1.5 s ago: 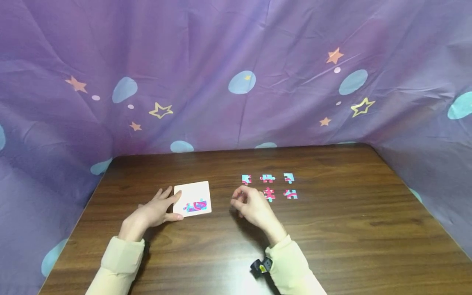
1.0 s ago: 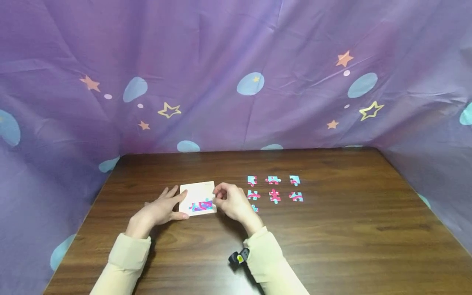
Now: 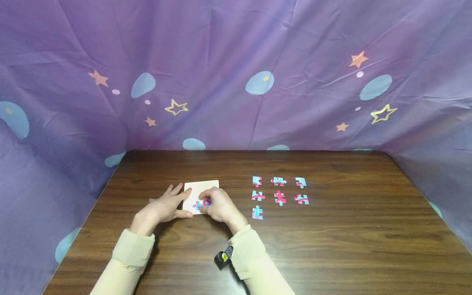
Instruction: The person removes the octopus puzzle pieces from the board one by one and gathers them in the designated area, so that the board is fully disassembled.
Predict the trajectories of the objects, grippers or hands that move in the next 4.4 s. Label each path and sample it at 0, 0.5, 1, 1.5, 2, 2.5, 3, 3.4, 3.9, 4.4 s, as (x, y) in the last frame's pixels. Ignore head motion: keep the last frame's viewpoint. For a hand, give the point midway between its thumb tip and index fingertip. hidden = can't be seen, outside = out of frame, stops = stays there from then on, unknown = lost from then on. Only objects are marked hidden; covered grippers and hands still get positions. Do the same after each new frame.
blue, pink and purple edge puzzle piece: (201, 205) (200, 204) (200, 204) (199, 201) (203, 192) (204, 189) (214, 189) (222, 190) (245, 195) (267, 208)
right hand: (208, 203) (209, 205) (210, 202) (210, 200) (212, 192) (214, 188) (223, 186) (233, 186) (255, 192) (275, 204)

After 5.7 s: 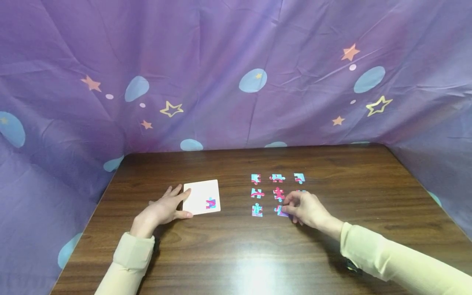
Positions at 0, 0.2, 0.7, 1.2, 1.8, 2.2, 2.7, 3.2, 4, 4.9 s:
right hand: (289, 207) (287, 209) (285, 208) (263, 198) (229, 195) (222, 193) (213, 197) (215, 198) (218, 200) (219, 200)

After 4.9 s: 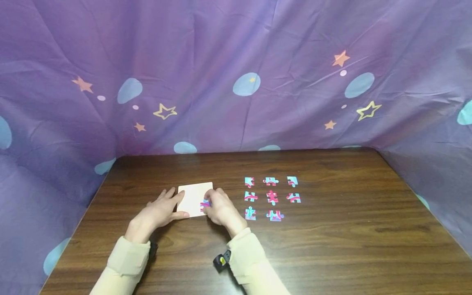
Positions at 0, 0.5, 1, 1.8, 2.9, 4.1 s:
pink and blue corner puzzle piece: (205, 205) (203, 204) (202, 197) (253, 194) (298, 214) (298, 214)
right hand: (212, 203) (210, 200) (210, 192) (259, 188) (305, 209) (305, 203)

